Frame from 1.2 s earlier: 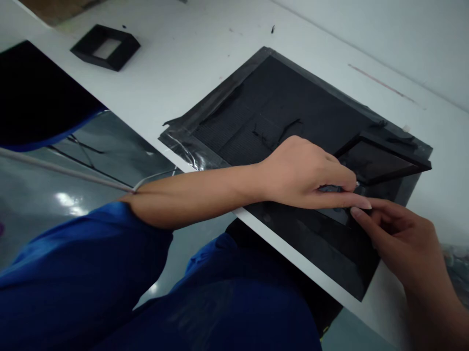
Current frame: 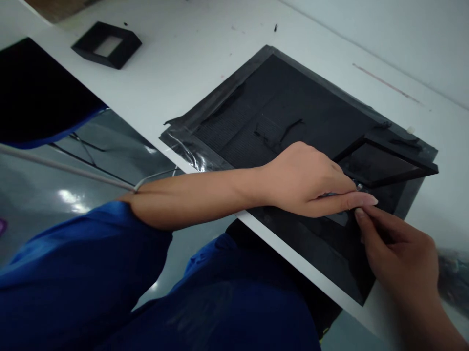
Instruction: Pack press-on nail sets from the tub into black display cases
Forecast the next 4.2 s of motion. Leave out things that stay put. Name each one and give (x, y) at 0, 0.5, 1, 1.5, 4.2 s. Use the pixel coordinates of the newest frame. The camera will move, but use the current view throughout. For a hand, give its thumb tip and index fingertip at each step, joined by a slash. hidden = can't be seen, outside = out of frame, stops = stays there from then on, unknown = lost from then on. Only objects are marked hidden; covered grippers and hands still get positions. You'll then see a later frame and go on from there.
black display case with blue nails: (366, 185) (366, 184) (367, 184) (365, 185) (366, 197)
left hand: (376, 206)/(328, 203) (374, 198)/(318, 199) (371, 194)/(320, 197) (370, 205)/(320, 205) (356, 179)/(363, 170)

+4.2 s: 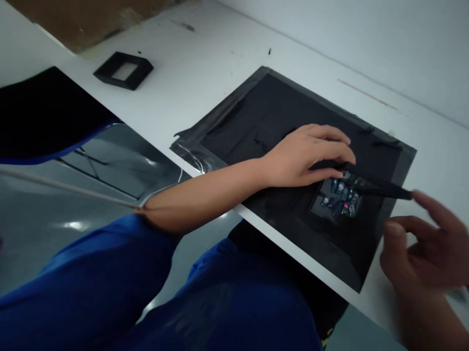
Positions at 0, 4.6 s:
black display case with blue nails: (352, 190) (202, 26)
left hand: (342, 175)/(348, 168) (229, 5)/outside

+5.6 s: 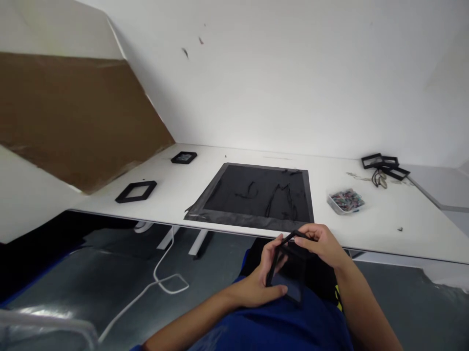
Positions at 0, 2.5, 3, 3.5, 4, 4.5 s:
black hinged display case: (289, 267) (264, 190) (265, 191) (266, 190) stops
left hand: (286, 289)/(283, 240) (261, 190)/(255, 190) (264, 190)/(255, 191) (262, 189)/(257, 191) (264, 190)/(260, 192) (265, 190)/(262, 193)

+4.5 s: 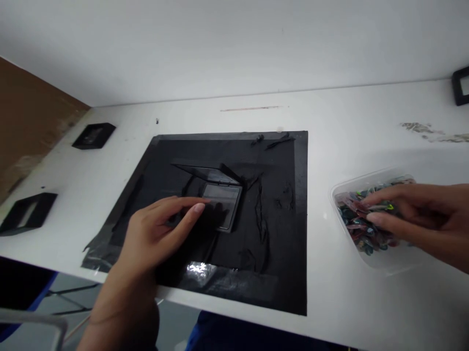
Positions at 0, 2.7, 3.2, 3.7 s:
black hinged display case: (217, 195) (225, 208) (221, 210) (214, 221)
left hand: (202, 209)/(205, 206) (220, 234)/(219, 231) (210, 209)/(202, 179) (193, 208)/(205, 200)

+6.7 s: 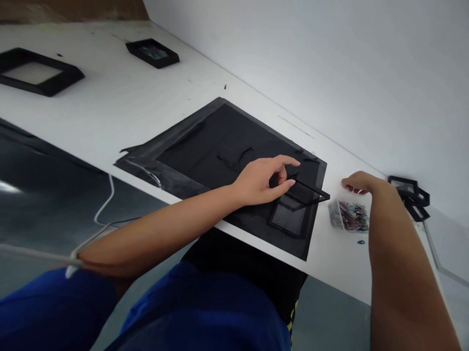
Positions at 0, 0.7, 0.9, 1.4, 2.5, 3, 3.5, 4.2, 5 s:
pink press-on nail: hidden (320, 226) (309, 222) (298, 224) (297, 218) (298, 218) (324, 236) (327, 243) (315, 225)
left hand: (291, 183)/(296, 166) (294, 198)/(301, 197) (297, 230)/(306, 214) (295, 239)/(306, 218) (299, 239)/(303, 210) (295, 231)/(303, 213) (292, 246)/(298, 222) (292, 227)/(292, 225) (294, 243)/(294, 227)

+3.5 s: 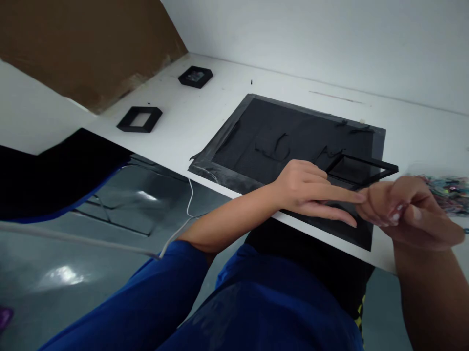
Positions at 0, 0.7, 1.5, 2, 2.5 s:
pink press-on nail: (396, 214) (404, 224) (384, 205) (359, 192) (352, 189)
left hand: (349, 228)/(352, 200) (345, 207)/(345, 206) (351, 225)/(349, 206) (354, 221)/(351, 194) (350, 208)/(356, 179)
right hand: (408, 211)/(397, 219) (416, 215)/(405, 236) (397, 198)/(379, 206) (367, 190)/(355, 195) (357, 186)/(352, 198)

